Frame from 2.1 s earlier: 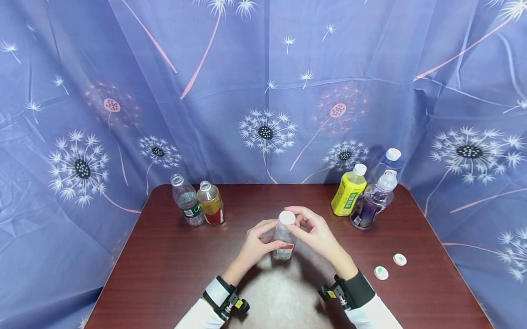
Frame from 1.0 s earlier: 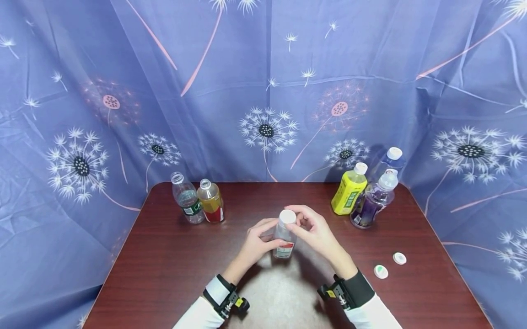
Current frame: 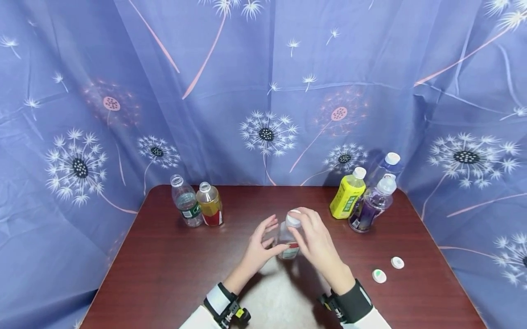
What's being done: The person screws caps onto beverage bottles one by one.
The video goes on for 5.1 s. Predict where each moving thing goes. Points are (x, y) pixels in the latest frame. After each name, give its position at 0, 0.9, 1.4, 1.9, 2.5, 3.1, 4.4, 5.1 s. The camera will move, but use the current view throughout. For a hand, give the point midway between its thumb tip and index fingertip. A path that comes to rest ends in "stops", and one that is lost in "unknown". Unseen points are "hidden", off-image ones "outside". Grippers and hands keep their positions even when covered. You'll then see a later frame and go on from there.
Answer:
clear bottle with red and white label: (289, 239) (333, 220) (347, 213) stops
wide white bottle cap: (294, 218) (343, 200) (359, 194) (361, 193) stops
clear water bottle with green label: (187, 202) (187, 202) (187, 202) (187, 202) (187, 202) (188, 200) (212, 228) (255, 231)
left hand: (284, 230) (282, 233) (278, 232) (271, 231) (211, 211) (184, 194) (210, 222) (256, 226)
right hand: (293, 220) (345, 203) (361, 197) (365, 197) (361, 207) (349, 211) (342, 218) (349, 226)

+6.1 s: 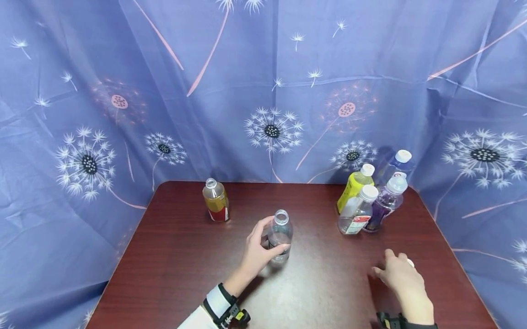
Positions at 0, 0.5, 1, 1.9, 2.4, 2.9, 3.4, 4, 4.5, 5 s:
white bottle cap with green logo: (384, 276) (382, 275) (356, 258) (290, 215) (288, 216) stops
right hand: (383, 264) (386, 278) unknown

